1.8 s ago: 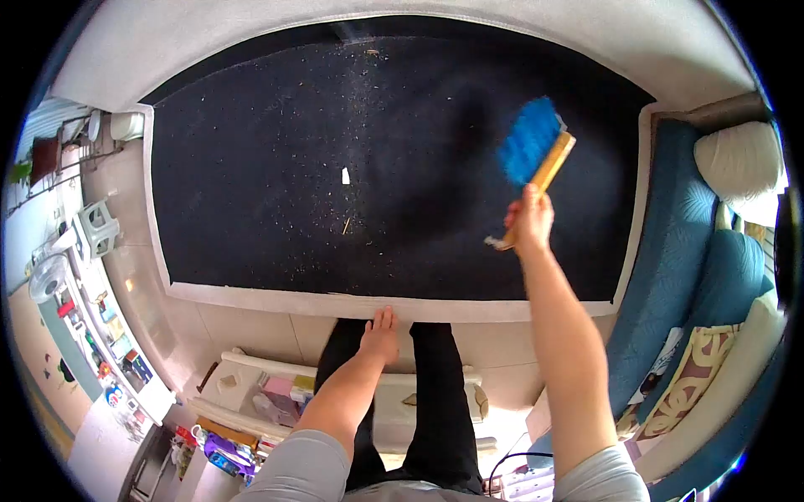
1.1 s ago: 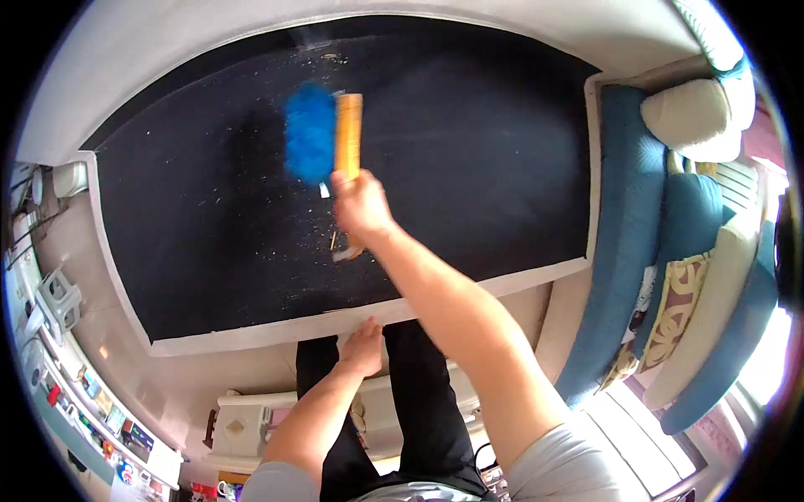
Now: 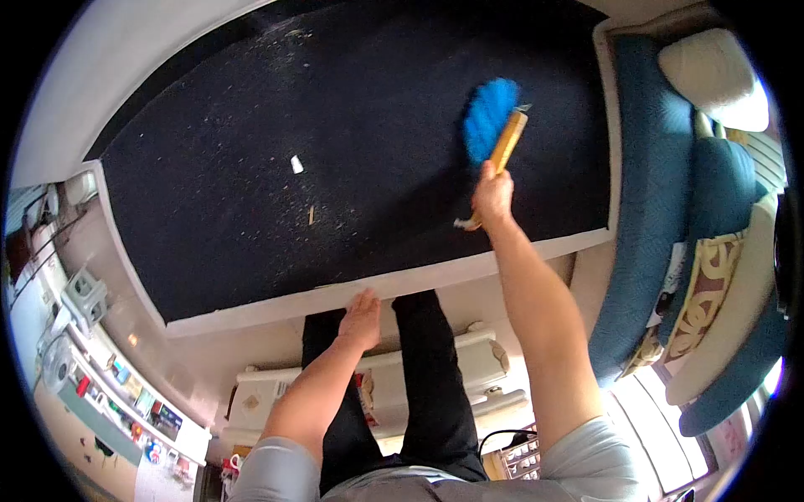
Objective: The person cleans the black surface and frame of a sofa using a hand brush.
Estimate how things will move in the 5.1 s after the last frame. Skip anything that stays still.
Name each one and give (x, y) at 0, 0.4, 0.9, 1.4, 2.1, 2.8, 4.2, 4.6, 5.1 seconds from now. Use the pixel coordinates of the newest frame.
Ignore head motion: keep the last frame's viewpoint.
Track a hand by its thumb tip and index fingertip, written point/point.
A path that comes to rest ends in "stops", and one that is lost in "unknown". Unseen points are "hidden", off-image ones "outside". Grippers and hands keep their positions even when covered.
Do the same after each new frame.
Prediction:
blue hand brush with wooden handle: (499, 131) (398, 161) (302, 233) (391, 218) (405, 266) (377, 295) (371, 284) (382, 279) (375, 276)
left hand: (372, 324)/(375, 300) (364, 327)/(360, 301) (324, 323)/(323, 297) (289, 308)/(286, 290) (313, 319)/(312, 286) (283, 330)/(287, 308) (321, 284)/(318, 283) (320, 287)/(318, 285) (295, 304)/(291, 302)
right hand: (484, 161)/(485, 175) (397, 213)/(398, 219) (307, 277)/(320, 278) (392, 271)/(402, 256) (434, 288)/(424, 266) (403, 315)/(395, 294) (399, 319)/(398, 297) (410, 315)/(409, 293) (399, 314)/(401, 294)

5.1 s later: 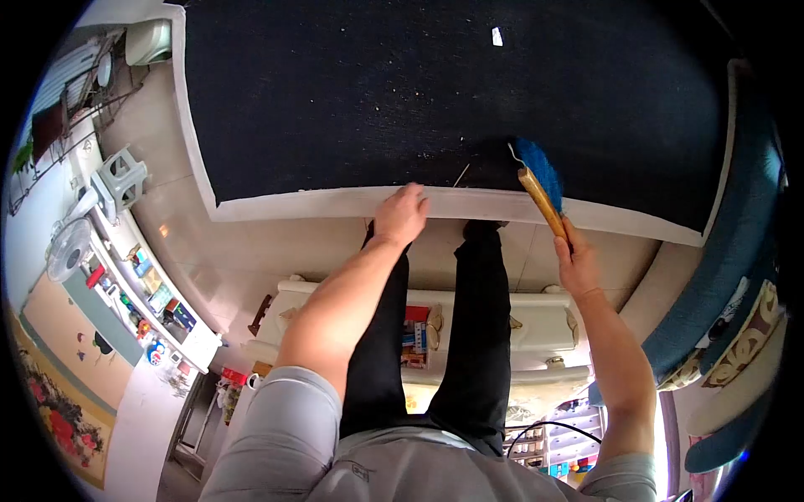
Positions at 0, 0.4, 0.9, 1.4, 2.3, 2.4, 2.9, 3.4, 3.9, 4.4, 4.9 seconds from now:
blue hand brush with wooden handle: (540, 188) (546, 190) (533, 197) (421, 209) (477, 205) (454, 164) (587, 183) (512, 168) (478, 170) (513, 191) (393, 171)
thin wooden toothpick: (461, 174) (464, 179) hidden hidden (403, 175) (403, 175) hidden hidden hidden hidden hidden
left hand: (426, 198)/(418, 194) (457, 188)/(453, 188) (394, 210)/(392, 202) (330, 202)/(332, 192) (394, 211)/(392, 195) (404, 210)/(404, 193) (452, 196)/(454, 185) (447, 216)/(453, 191) (442, 224)/(450, 194) (416, 225)/(423, 194) (410, 238)/(419, 206)
right hand: (558, 238)/(562, 217) (562, 241)/(565, 219) (556, 237)/(561, 221) (439, 204)/(451, 202) (516, 196)/(519, 188) (496, 163)/(499, 155) (621, 196)/(625, 190) (555, 176)/(562, 169) (503, 173)/(513, 162) (548, 201)/(554, 188) (430, 179)/(442, 168)

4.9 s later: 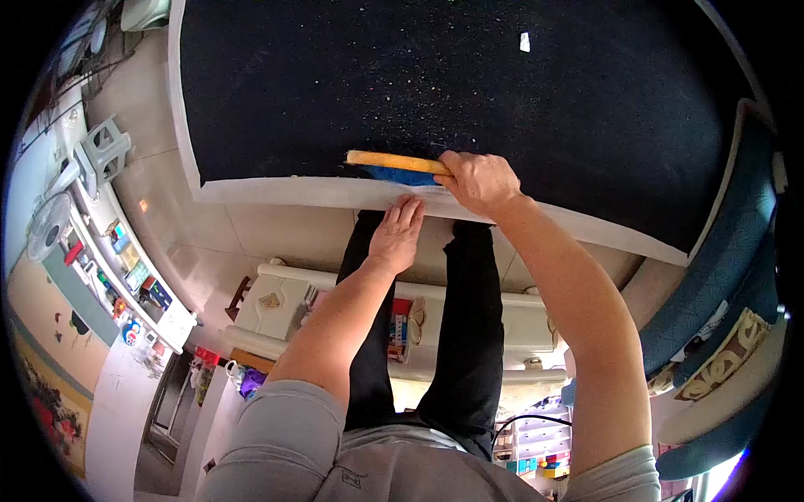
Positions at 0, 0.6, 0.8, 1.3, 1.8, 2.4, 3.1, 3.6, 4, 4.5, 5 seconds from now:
blue hand brush with wooden handle: (400, 167) (370, 166) (409, 164) (393, 146) (441, 167) (445, 166) (459, 175) (539, 196) (449, 173) (335, 153) (297, 152)
left hand: (406, 235)/(418, 202) (405, 237)/(418, 204) (405, 236)/(417, 202) (390, 194)/(389, 176) (385, 180)/(382, 176) (393, 175)/(387, 176) (353, 240)/(352, 229) (433, 227)/(438, 189) (431, 235)/(436, 195) (432, 237)/(436, 201) (432, 239)/(438, 206)
right hand: (438, 179)/(451, 169) (410, 177)/(425, 168) (449, 182)/(464, 173) (432, 174)/(448, 168) (476, 195)/(486, 189) (479, 197)/(489, 192) (492, 204)/(501, 196) (573, 217)/(575, 208) (477, 175)/(494, 177) (378, 163)/(391, 158) (328, 153)/(349, 154)

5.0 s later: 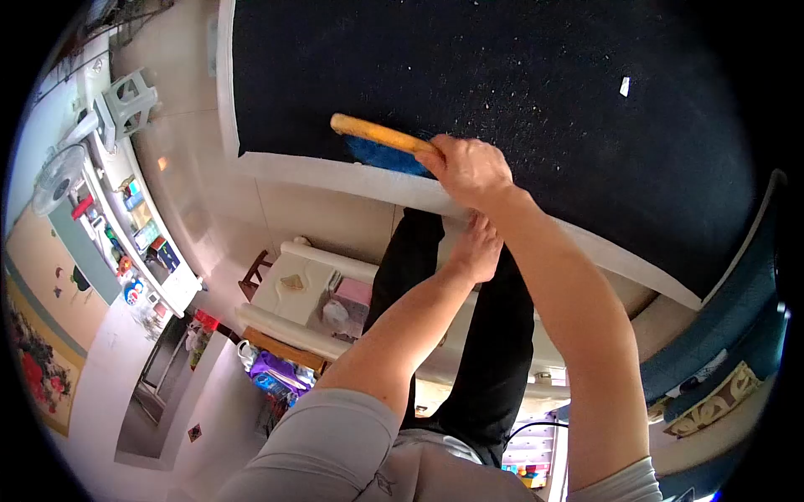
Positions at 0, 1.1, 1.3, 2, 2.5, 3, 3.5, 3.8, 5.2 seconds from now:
blue hand brush with wooden handle: (382, 143) (332, 140) (389, 199) (364, 202) (413, 175) (524, 220) (471, 201) (467, 186) (554, 219)
left hand: (491, 253)/(502, 221) (506, 234)/(505, 205) (490, 245)/(503, 220) (446, 253)/(462, 222) (459, 250)/(473, 218) (422, 242)/(431, 203) (419, 242)/(429, 202) (453, 241)/(455, 203) (446, 230)/(469, 190)
right hand: (421, 153)/(437, 156) (361, 154)/(380, 152) (425, 202)/(437, 197) (380, 203)/(403, 196) (444, 181)/(465, 178) (558, 230)/(570, 228) (507, 215)/(517, 209) (503, 216)/(512, 202) (523, 246)/(520, 243)

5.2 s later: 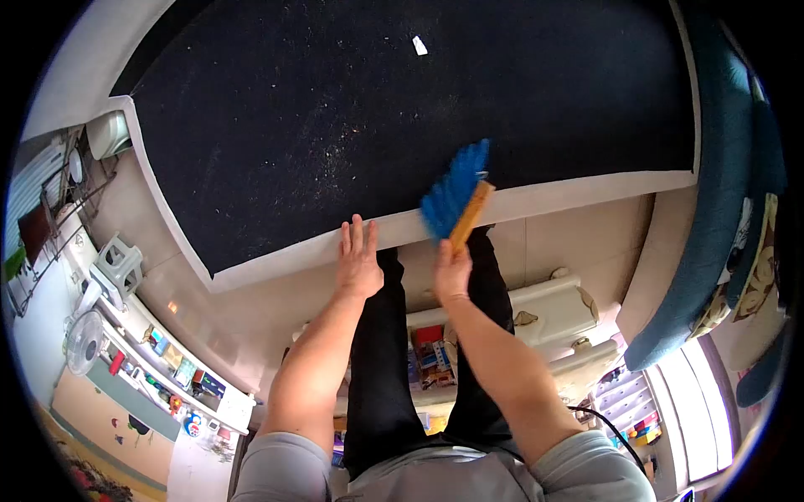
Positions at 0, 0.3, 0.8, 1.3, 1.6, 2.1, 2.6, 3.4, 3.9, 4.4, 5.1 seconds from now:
blue hand brush with wooden handle: (461, 201) (351, 235) (523, 158) (369, 200) (482, 190) (463, 206) (393, 160) (519, 94) (408, 101) (337, 112) (384, 32)
left hand: (372, 265)/(370, 222) (380, 259)/(372, 232) (411, 243)/(413, 211) (418, 262)/(406, 221) (416, 259)/(407, 218) (415, 262)/(405, 223) (413, 254)/(407, 219) (399, 209)/(398, 157) (390, 197)/(389, 154) (394, 201)/(398, 160) (387, 197)/(388, 152)
right hand: (443, 241)/(444, 240) (374, 274)/(385, 272) (557, 164)/(570, 153) (401, 199)/(416, 181) (515, 191)/(523, 173) (506, 212)/(501, 193) (442, 186)/(448, 172) (508, 154)/(513, 148) (443, 162)/(451, 149) (383, 156)/(393, 143) (392, 83)/(399, 90)

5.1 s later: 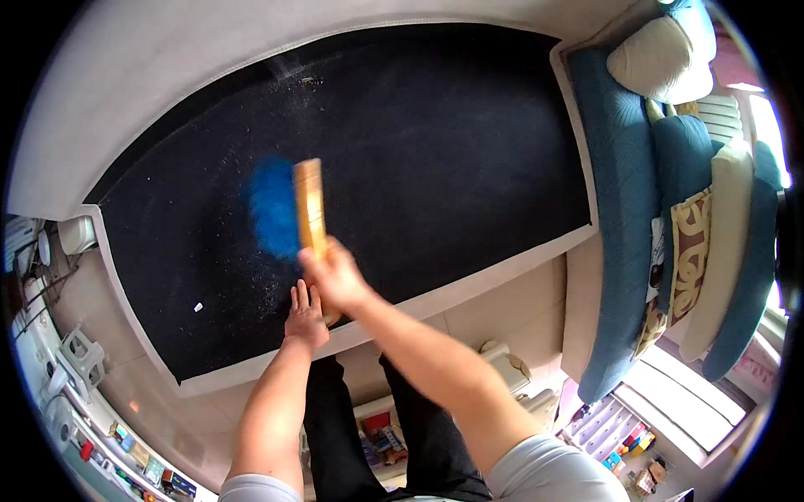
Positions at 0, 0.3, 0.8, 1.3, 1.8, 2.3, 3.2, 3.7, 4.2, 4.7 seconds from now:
blue hand brush with wooden handle: (294, 208) (510, 176) (246, 219) (365, 126) (406, 65) (226, 126) (265, 103) (277, 113) (331, 127) (339, 137)
clear plastic wrapper: (285, 67) (285, 67) (285, 67) (285, 67) (285, 67) (197, 104) (177, 142) stops
left hand: (314, 320)/(310, 285) (314, 322)/(310, 285) (320, 323)/(320, 297) (317, 317)/(310, 284) (314, 242)/(296, 202) (317, 235)/(310, 205) (308, 238)/(289, 200) stops
right hand: (302, 251)/(309, 251) (494, 186)/(492, 192) (259, 255)/(269, 252) (355, 157)/(360, 165) (394, 97)/(392, 102) (232, 152)/(237, 164) (268, 133)/(272, 139) (272, 147)/(280, 150) (325, 167)/(334, 172) (339, 176)/(344, 179)

